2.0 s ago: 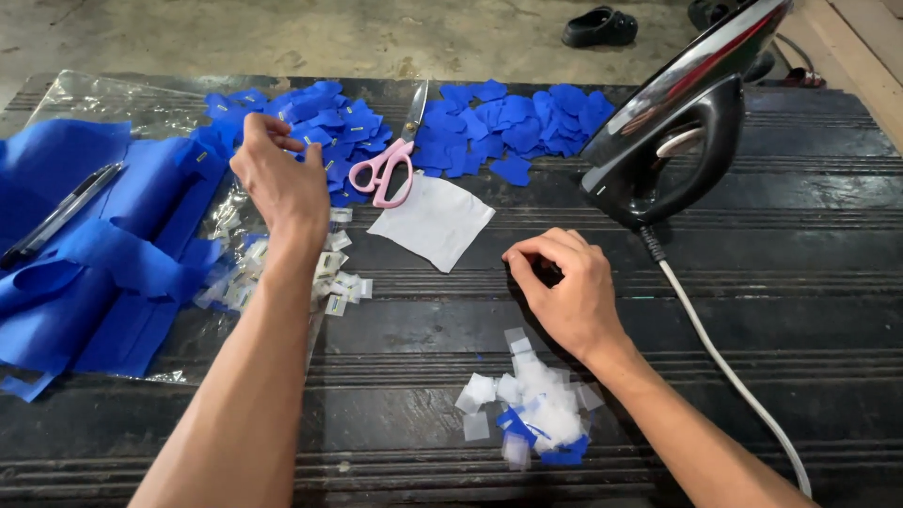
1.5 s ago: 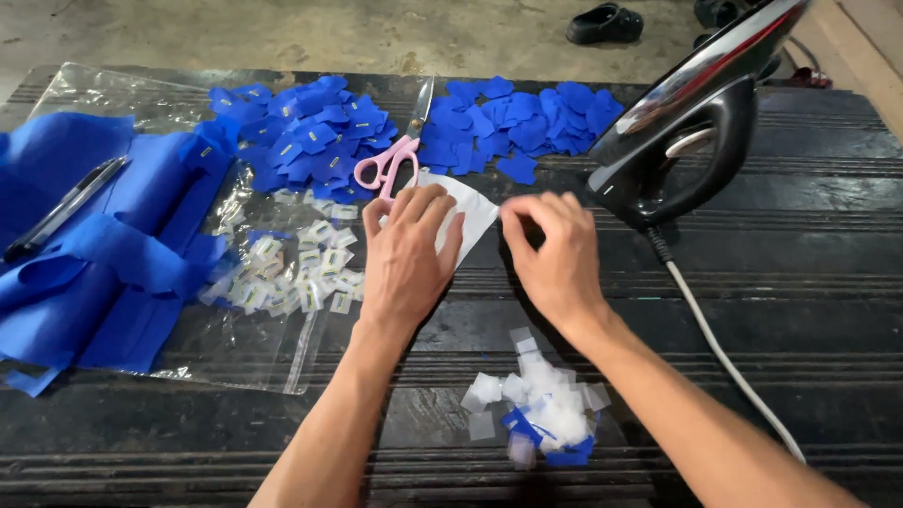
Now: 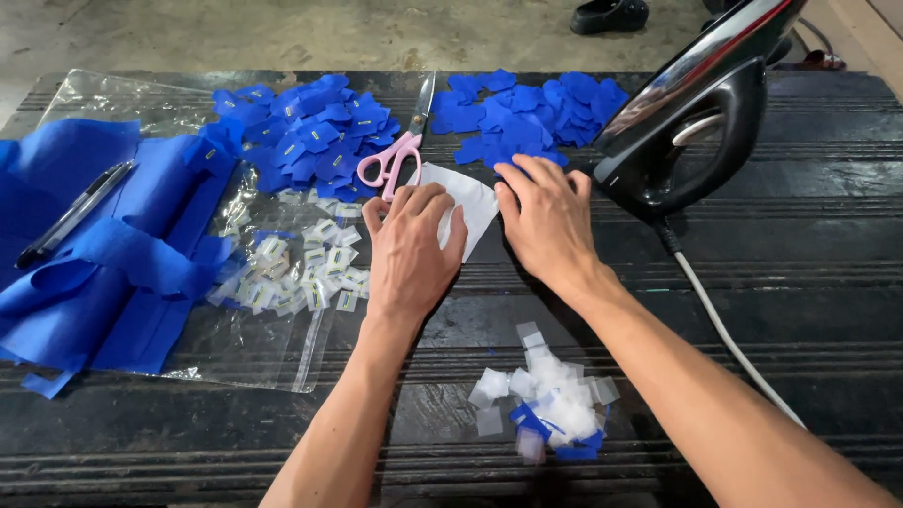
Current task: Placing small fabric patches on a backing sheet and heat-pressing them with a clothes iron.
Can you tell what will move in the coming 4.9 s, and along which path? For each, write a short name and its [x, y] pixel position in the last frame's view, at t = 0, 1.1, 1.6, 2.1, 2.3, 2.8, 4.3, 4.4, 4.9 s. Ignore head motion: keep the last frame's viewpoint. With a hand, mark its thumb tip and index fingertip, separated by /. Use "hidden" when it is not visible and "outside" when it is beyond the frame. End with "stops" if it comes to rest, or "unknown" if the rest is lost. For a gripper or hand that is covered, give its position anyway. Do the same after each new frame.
blue fabric patch: [516, 171] [503, 246] [515, 245] [532, 247] [530, 242] [519, 245] [514, 245] [515, 245] [526, 250]
left hand: [458, 211]/[455, 209] [452, 215]/[457, 191] [454, 232]/[472, 223] [482, 264]/[519, 243] [483, 268]/[520, 251] [490, 269]/[519, 266] [480, 257]/[498, 253] [478, 251]/[498, 241] [451, 237]/[466, 218]
right hand: [498, 186]/[497, 169] [520, 262]/[511, 263] [524, 255]/[520, 243] [534, 252]/[540, 263] [523, 257]/[531, 258] [527, 251]/[527, 255] [535, 254]/[524, 252] stops

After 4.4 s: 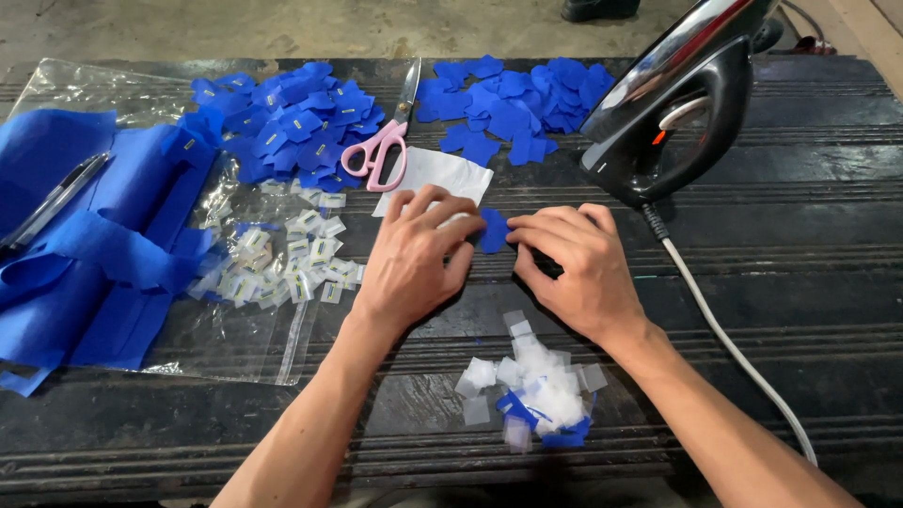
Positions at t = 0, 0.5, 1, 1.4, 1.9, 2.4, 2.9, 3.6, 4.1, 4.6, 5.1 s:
left hand: [463, 239]/[483, 229] [436, 225]/[451, 207] [364, 235]/[371, 216] [336, 228]/[336, 225] [440, 191]/[443, 187] [508, 227]/[518, 214] [498, 227]/[504, 206] [504, 233]/[504, 208] [498, 225]/[507, 215] [500, 228]/[512, 219] [486, 243]/[484, 216]
right hand: [521, 239]/[509, 239] [523, 240]/[510, 237] [524, 235]/[515, 237] [523, 236]/[513, 235] [507, 241]/[511, 239] [506, 243]/[520, 226] [510, 237]/[519, 216] [512, 234]/[522, 237] [509, 240]/[512, 232] [512, 238]/[514, 238] [519, 235]/[519, 230]

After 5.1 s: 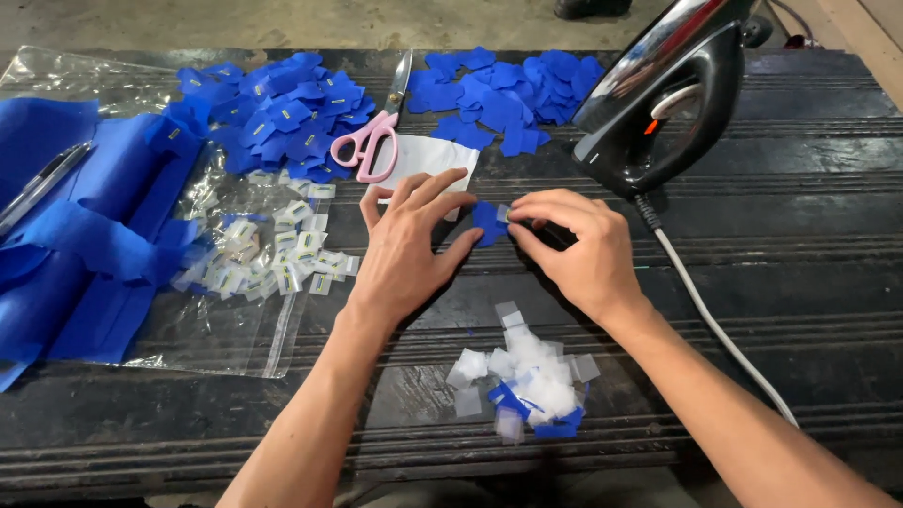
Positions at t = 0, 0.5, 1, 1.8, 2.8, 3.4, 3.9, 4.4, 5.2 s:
white pressing cloth: [426, 167] [426, 167] [426, 167] [426, 167] [426, 167] [426, 167] [426, 167] [420, 176] [460, 190]
small clear transfer label: [504, 213] [488, 216] [489, 224] [488, 224] [487, 222] [484, 224] [484, 224] [484, 224] hidden
left hand: [476, 232]/[474, 205] [475, 237]/[477, 211] [474, 242]/[476, 212] [477, 243]/[476, 210] [476, 241]/[475, 210] [464, 234]/[469, 193] [429, 225]/[423, 193] [444, 215]/[424, 197] [464, 227]/[472, 216]
right hand: [509, 224]/[509, 218] [494, 225]/[487, 213] [488, 232]/[484, 202] [489, 233]/[487, 201] [490, 232]/[491, 191] [493, 232]/[495, 192] [498, 232]/[499, 191] [498, 232]/[499, 192] [526, 189]/[503, 157]

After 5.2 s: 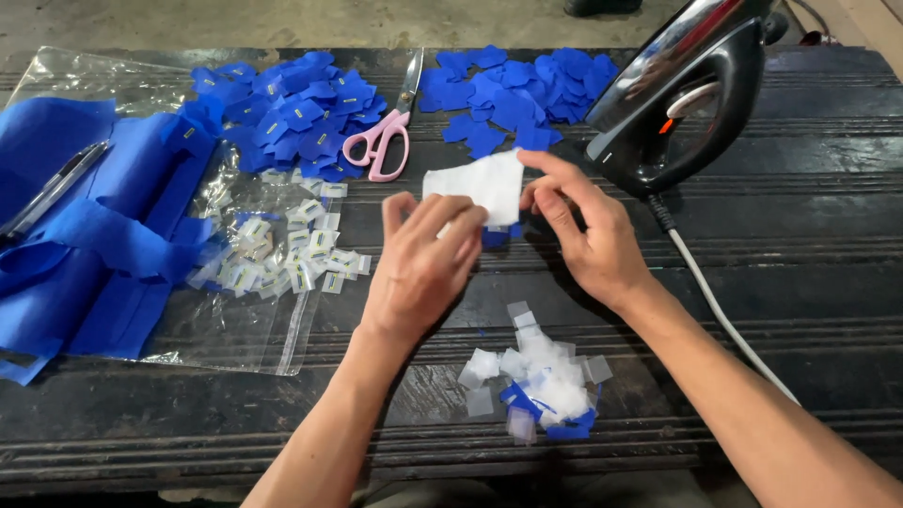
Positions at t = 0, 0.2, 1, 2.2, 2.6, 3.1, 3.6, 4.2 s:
white pressing cloth: [477, 189] [485, 198] [494, 224] stops
black clothes iron: [683, 92] [683, 92] [683, 92] [688, 87] [647, 89] [615, 184] [620, 228] [615, 233]
left hand: [478, 227]/[487, 216] [504, 241]/[495, 218] [452, 213]/[451, 204] [503, 250]/[475, 203] stops
right hand: [542, 189]/[519, 156] [535, 188]/[509, 183] [518, 232]/[527, 205] [704, 119]/[723, 112] [680, 61]/[692, 72] [592, 136]/[640, 151] [593, 214]/[631, 178] [590, 219]/[628, 181]

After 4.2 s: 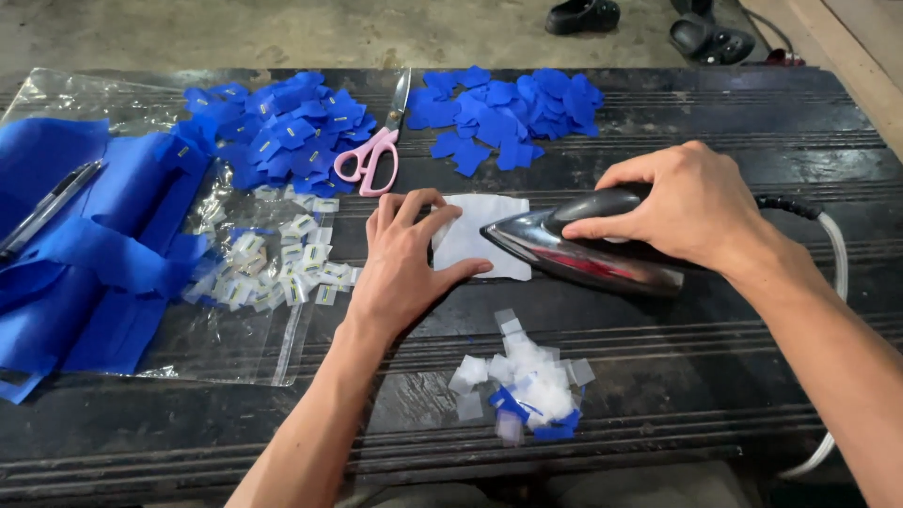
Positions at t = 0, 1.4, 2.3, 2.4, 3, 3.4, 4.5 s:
black clothes iron: [593, 243] [585, 238] [586, 239] [587, 244] [598, 222] [647, 108] [690, 107]
left hand: [489, 267]/[460, 215] [487, 263]/[459, 211] [486, 261]/[458, 211] [485, 263]/[458, 211] [489, 261]/[461, 211] [490, 262]/[460, 212] [503, 276]/[480, 234]
right hand: [570, 231]/[604, 194] [575, 230]/[601, 210] [573, 227]/[604, 212] [578, 235]/[607, 215] [584, 198]/[612, 181] [685, 92]/[714, 119] [685, 131]/[719, 143]

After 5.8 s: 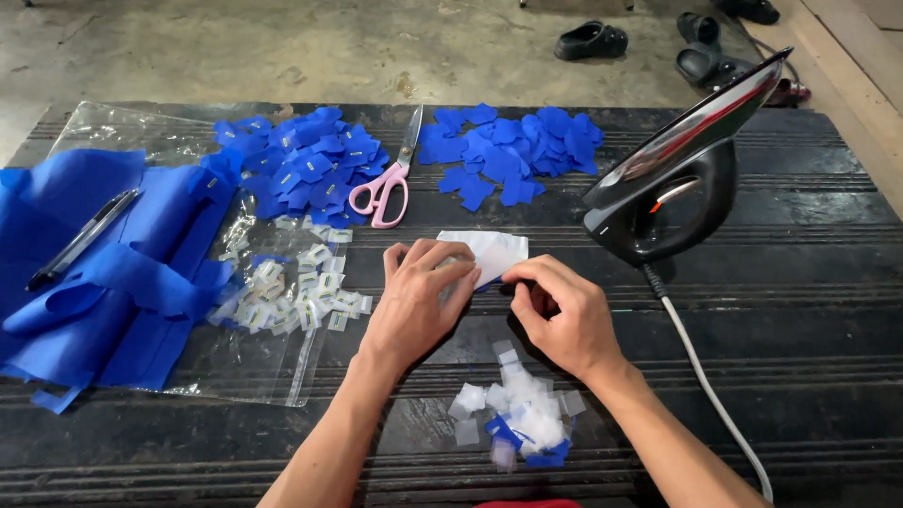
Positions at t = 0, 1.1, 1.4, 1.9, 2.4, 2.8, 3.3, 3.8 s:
white pressing cloth: [483, 258] [445, 239] [437, 228] [431, 224] stops
left hand: [476, 276]/[475, 282] [459, 251]/[441, 252] [457, 249]/[437, 244] [460, 256]/[443, 223] [485, 296]/[483, 265] [482, 292]/[483, 256] [484, 292]/[483, 263] [483, 291]/[483, 264]
right hand: [517, 283]/[503, 280] [515, 284]/[500, 284] [516, 284]/[499, 286] [512, 285]/[498, 285] [496, 283]/[494, 271] stops

